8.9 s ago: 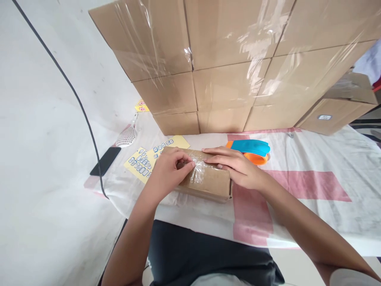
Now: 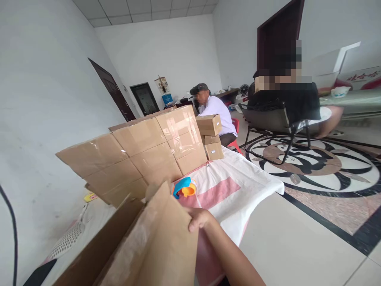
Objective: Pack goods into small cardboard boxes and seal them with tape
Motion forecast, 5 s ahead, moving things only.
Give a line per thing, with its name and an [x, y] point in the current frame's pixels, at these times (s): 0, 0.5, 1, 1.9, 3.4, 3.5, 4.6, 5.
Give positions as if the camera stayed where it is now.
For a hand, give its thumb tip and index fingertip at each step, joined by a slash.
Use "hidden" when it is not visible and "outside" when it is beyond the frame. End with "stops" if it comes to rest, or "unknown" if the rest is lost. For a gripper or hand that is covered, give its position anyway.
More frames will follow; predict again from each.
long cardboard box with flaps: [140, 242] [145, 235] [154, 237] [145, 233] [133, 218] stops
blue and orange tape dispenser: [185, 188] [185, 188] [185, 188] [185, 188] [187, 183] [189, 183] [193, 191] [195, 193]
right hand: [191, 236]/[164, 213] [178, 249]/[172, 209] [181, 251]/[178, 232] [167, 234]/[163, 213] [193, 180]/[190, 184] [195, 182]/[191, 185] unknown

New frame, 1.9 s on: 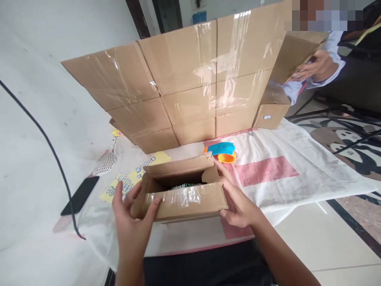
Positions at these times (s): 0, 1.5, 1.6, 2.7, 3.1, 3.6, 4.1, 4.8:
long cardboard box with flaps: [180, 192] [163, 170] stops
blue and orange tape dispenser: [221, 152] [237, 154] [241, 155] [242, 164] [242, 167] [243, 150] [241, 149] [239, 164]
left hand: [154, 197]/[125, 179] [220, 176]/[214, 164] [224, 174]/[215, 161] [221, 188]/[227, 193] [220, 186]/[221, 193] [225, 187]/[225, 197] [224, 189]/[225, 196] [221, 202]/[217, 204]
right hand: [214, 211]/[208, 183] [252, 154]/[249, 158] [256, 157]/[252, 160] unknown

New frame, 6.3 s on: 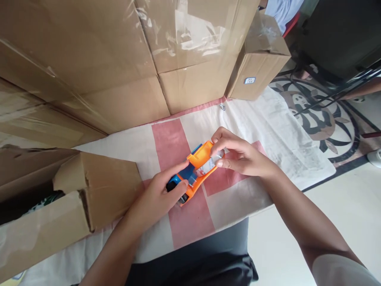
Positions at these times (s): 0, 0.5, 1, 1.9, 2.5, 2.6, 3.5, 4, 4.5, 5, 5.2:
blue and orange tape dispenser: [193, 171] [195, 176] [196, 187] [202, 196] [205, 200] [206, 199] [211, 213] [183, 153] [188, 170] [204, 212] [199, 195]
roll of clear tape: [211, 162] [211, 170] [199, 170] [185, 184] [182, 196] [183, 197] [182, 195] [161, 170] [165, 192] [166, 210] [161, 209]
left hand: [189, 179]/[190, 162] [185, 176]/[189, 166] [200, 190]/[212, 155] [201, 202]/[193, 167] [196, 206]/[182, 174] [199, 204]/[182, 172] [203, 204]/[183, 178] [173, 156]/[167, 156] [165, 182]/[161, 174] [173, 202]/[161, 192] [167, 202]/[154, 196]
right hand: [216, 166]/[214, 161] [213, 178]/[198, 153] [204, 179]/[205, 141] [203, 192]/[194, 168] [202, 196]/[185, 169] [199, 198]/[182, 162] [203, 192]/[181, 167] [213, 179]/[205, 146] [200, 209]/[199, 176] [198, 271]/[176, 215] [202, 231]/[194, 194]

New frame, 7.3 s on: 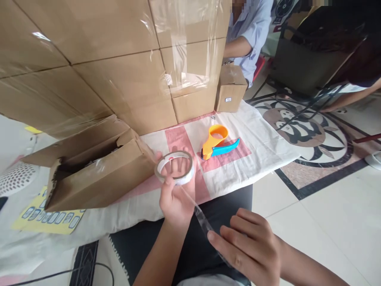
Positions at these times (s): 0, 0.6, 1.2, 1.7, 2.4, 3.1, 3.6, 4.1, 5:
blue and orange tape dispenser: [218, 143] [218, 143] [218, 143] [218, 143] [218, 143] [218, 143] [218, 143] [224, 141] [209, 131]
roll of clear tape: [176, 168] [204, 166] [235, 138] [219, 118] [219, 131] [214, 118] [206, 131] stops
left hand: [168, 172]/[163, 152] [197, 160]/[203, 155] [218, 170]/[218, 171] [191, 145]/[192, 160] [183, 146]/[181, 152] [182, 146]/[178, 142] [184, 150]/[182, 151] [181, 154]/[183, 157] [182, 157]/[184, 163]
right hand: [220, 240]/[210, 235] [241, 178]/[237, 156] [238, 130]/[236, 128] [231, 104]/[227, 109] [232, 128]/[227, 124] [219, 103]/[219, 111] [213, 122]/[212, 120] [223, 124]/[219, 124] [208, 120]/[204, 118]

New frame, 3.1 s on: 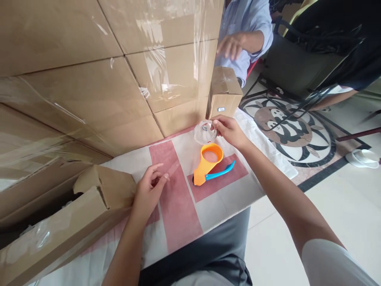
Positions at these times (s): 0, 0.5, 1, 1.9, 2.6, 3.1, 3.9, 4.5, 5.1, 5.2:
blue and orange tape dispenser: [211, 164] [211, 164] [216, 164] [199, 147] [204, 150] [210, 162] [209, 171] [200, 186] [198, 184] [197, 182]
roll of clear tape: [205, 133] [197, 143] [197, 143] [197, 143] [197, 143] [197, 143] [197, 143] [202, 158] [209, 160] [208, 159]
left hand: [168, 174]/[164, 167] [170, 178]/[169, 175] [168, 181]/[171, 184] [168, 184]/[172, 190] [163, 190]/[168, 197] [165, 198]/[171, 206] [165, 205]/[170, 210] [163, 209]/[169, 215] [166, 210]/[165, 216] [161, 204]/[158, 214]
right hand: [211, 121]/[210, 127] [204, 138]/[203, 135] [215, 144]/[211, 143] [199, 134]/[194, 131] [204, 140]/[197, 134] [210, 148]/[209, 138] [222, 158]/[208, 145] [197, 168]/[197, 167] [211, 164]/[210, 165] [211, 163]/[212, 165]

